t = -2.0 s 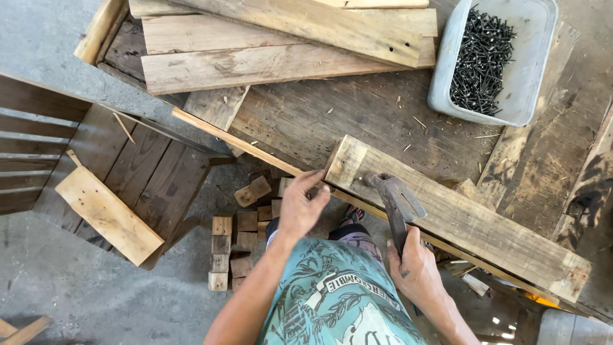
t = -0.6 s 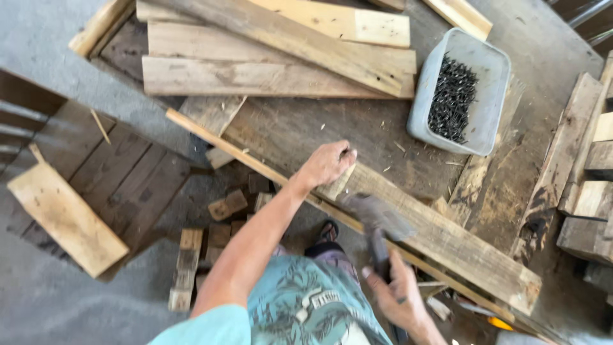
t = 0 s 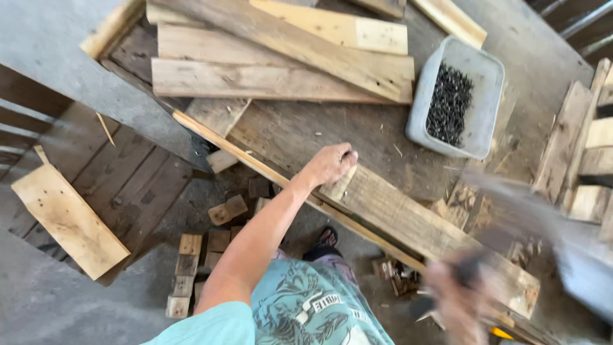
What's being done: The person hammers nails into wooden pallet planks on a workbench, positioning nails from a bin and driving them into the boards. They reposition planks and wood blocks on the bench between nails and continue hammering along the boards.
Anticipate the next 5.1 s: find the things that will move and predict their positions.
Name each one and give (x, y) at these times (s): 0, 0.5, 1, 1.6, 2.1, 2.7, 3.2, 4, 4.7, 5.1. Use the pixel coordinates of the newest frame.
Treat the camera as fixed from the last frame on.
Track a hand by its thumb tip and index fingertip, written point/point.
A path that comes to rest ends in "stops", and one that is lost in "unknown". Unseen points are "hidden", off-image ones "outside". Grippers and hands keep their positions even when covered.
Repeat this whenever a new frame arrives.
claw hammer: (488, 244) (404, 258) (543, 323) (516, 315) (501, 303) (411, 175) (393, 168) (393, 177) (429, 280) (425, 280)
weathered plank with end blocks: (429, 235) (429, 235) (415, 236) (420, 247) (415, 245) (421, 237) (434, 243) (429, 240) (444, 241) (444, 241)
left hand: (359, 152)/(350, 153) (356, 151)/(348, 152) (327, 169)/(315, 155) (319, 160)/(304, 150) (323, 157)/(302, 145) (341, 167)/(325, 161) (348, 168)/(331, 161) (342, 170)/(317, 157) (439, 126)/(443, 122) (439, 133)/(438, 132)
right hand: (441, 264)/(448, 262) (386, 278)/(393, 274) (523, 302)/(533, 311) (492, 315)/(499, 320) (481, 317)/(492, 320) (417, 194)/(413, 169) (397, 178)/(385, 164) (393, 187)/(382, 172) (418, 301)/(426, 286) (411, 294)/(419, 285)

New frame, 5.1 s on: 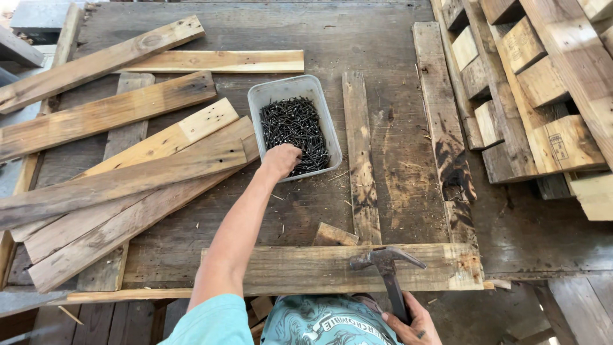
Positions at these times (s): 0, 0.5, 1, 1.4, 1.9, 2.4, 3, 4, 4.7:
claw hammer: (393, 287) (393, 281) (311, 261) (276, 245) (298, 240) (259, 254) (268, 262) (261, 275) (287, 268)
dark nail: hidden (221, 221) (214, 259) (217, 256) (230, 250) hidden hidden hidden hidden
left hand: (301, 159)/(302, 158) (226, 226)/(222, 212) (221, 256)/(216, 250) (225, 252)/(208, 246) (223, 236)/(223, 235) (223, 231)/(234, 234) (218, 225)/(234, 230) (218, 224)/(234, 229) (221, 228)/(236, 235)
right hand: (383, 313)/(393, 295) (395, 310)/(396, 289) (315, 288)/(315, 267) (276, 270)/(281, 253) (297, 260)/(294, 236) (278, 256)/(278, 246) (272, 275)/(280, 261) (267, 292)/(271, 275) (294, 282)/(299, 274)

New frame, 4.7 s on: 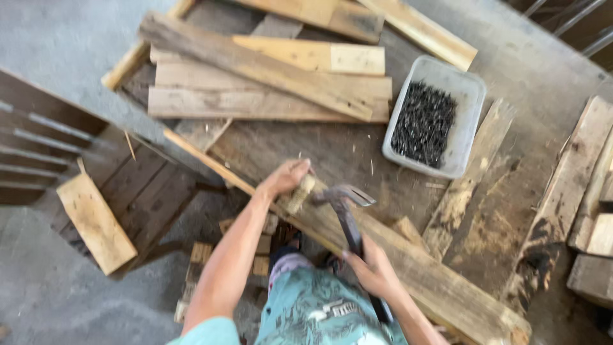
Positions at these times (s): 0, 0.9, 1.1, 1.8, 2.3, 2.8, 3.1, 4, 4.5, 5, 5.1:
claw hammer: (351, 233) outside outside outside outside outside outside outside outside outside outside
weathered plank with end blocks: (402, 266) (402, 266) (402, 266) (388, 270) (409, 283) (444, 299) stops
dark nail: hidden hidden hidden hidden (402, 239) (473, 311) (514, 335) (497, 334) (498, 331) hidden hidden
left hand: (314, 162)/(317, 176) (401, 146)/(401, 148) (397, 152)/(401, 149) (415, 197)/(415, 191) (403, 239)/(407, 236) (473, 318)/(477, 310) (516, 342)/(517, 336) (494, 338)/(500, 334) (495, 337)/(500, 332) (439, 337)/(478, 294) (443, 337)/(480, 294)
right hand: (351, 248)/(358, 245) outside outside outside outside outside outside outside outside outside outside

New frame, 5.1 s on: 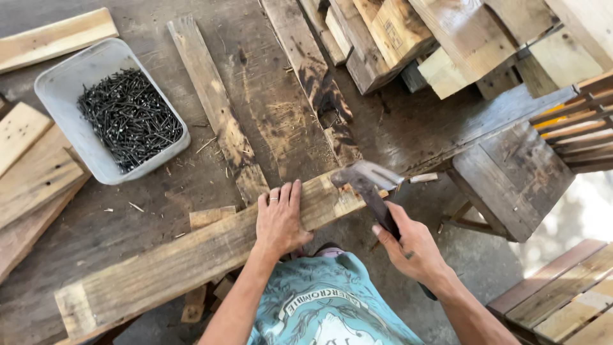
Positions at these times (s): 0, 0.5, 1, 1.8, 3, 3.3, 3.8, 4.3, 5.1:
claw hammer: (381, 211) (376, 218) (381, 223) (553, 231) (453, 240) (447, 220) (422, 237) (387, 221) (342, 209)
weathered plank with end blocks: (213, 251) (213, 251) (213, 251) (213, 251) (213, 251) (209, 240) (207, 258) (156, 287) (130, 295)
left hand: (311, 233)/(295, 178) (310, 234)/(295, 178) (313, 240)/(298, 182) (313, 238)/(298, 181) (308, 235)/(298, 178) (303, 229)/(298, 173) (301, 260)/(297, 198) (248, 285)/(250, 227) (229, 245)/(228, 242)
right hand: (382, 228)/(390, 203) (373, 230)/(383, 220) (378, 236)/(388, 234) (467, 259)/(473, 251) (412, 234)/(422, 232) (426, 233)/(430, 227) (414, 250)/(415, 242) (381, 237)/(385, 235) (339, 208)/(336, 207)

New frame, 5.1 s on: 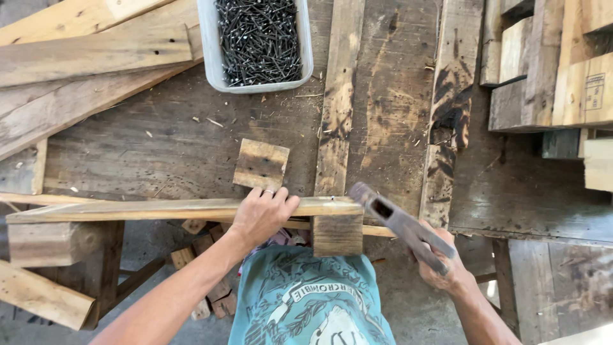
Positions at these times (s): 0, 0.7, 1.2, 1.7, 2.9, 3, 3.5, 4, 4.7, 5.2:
claw hammer: (414, 241) (382, 194) (386, 213) (400, 202) (441, 236) (457, 236) (447, 268) (448, 303) (427, 264) (425, 255)
weathered plank with end blocks: (192, 211) (194, 208) (191, 208) (191, 211) (260, 207) (275, 203) (279, 207) (264, 206) (255, 196) (252, 194)
left hand: (284, 207)/(284, 204) (287, 208)/(287, 204) (290, 213)/(288, 206) (288, 211)/(288, 206) (276, 224)/(287, 209) (280, 218)/(294, 207) (347, 249)/(351, 188) (342, 233)/(369, 180) (341, 229)/(368, 177) (342, 226)/(367, 173)
right hand: (413, 239)/(406, 234) (399, 197)/(403, 196) (402, 215)/(402, 210) (409, 201)/(395, 208) (412, 240)/(426, 235) (423, 239)/(437, 235) (431, 264)/(431, 267) (416, 302)/(421, 299) (406, 266)/(411, 271) (405, 259)/(413, 265)

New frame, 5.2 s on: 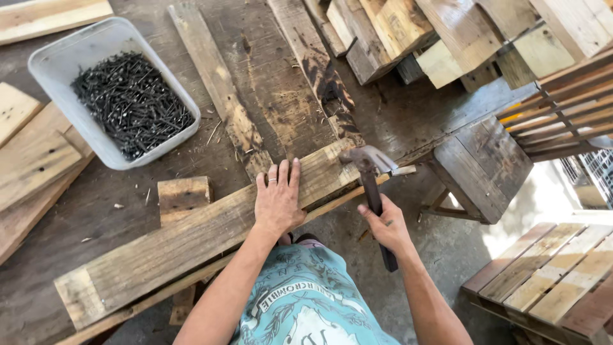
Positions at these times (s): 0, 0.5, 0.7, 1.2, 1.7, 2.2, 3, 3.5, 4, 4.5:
claw hammer: (373, 195) (410, 180) (403, 169) (379, 151) (375, 152) (377, 163) (362, 170) (363, 164) (369, 161) (368, 154)
weathered plank with end blocks: (211, 232) (232, 234) (245, 224) (263, 209) (260, 211) (260, 222) (248, 223) (238, 223) (243, 216) (255, 201)
square wood block with nail holes: (185, 199) (185, 199) (185, 199) (185, 199) (185, 199) (199, 199) hidden hidden hidden hidden
left hand: (301, 213)/(294, 159) (311, 220)/(308, 167) (308, 225)/(289, 186) (86, 294)/(82, 292) (63, 289)/(59, 283) (193, 200)/(189, 193) (234, 223)/(235, 205) (218, 219)/(210, 214) (226, 245)/(214, 259) (195, 252)/(181, 252)
right hand: (362, 207)/(370, 208) (394, 186)/(397, 192) (389, 180)/(393, 186) (368, 168)/(372, 165) (365, 172)/(373, 170) (364, 178)/(375, 177) (344, 182)/(363, 180) (348, 181)/(365, 178) (355, 175)/(367, 169) (356, 170)/(367, 168)

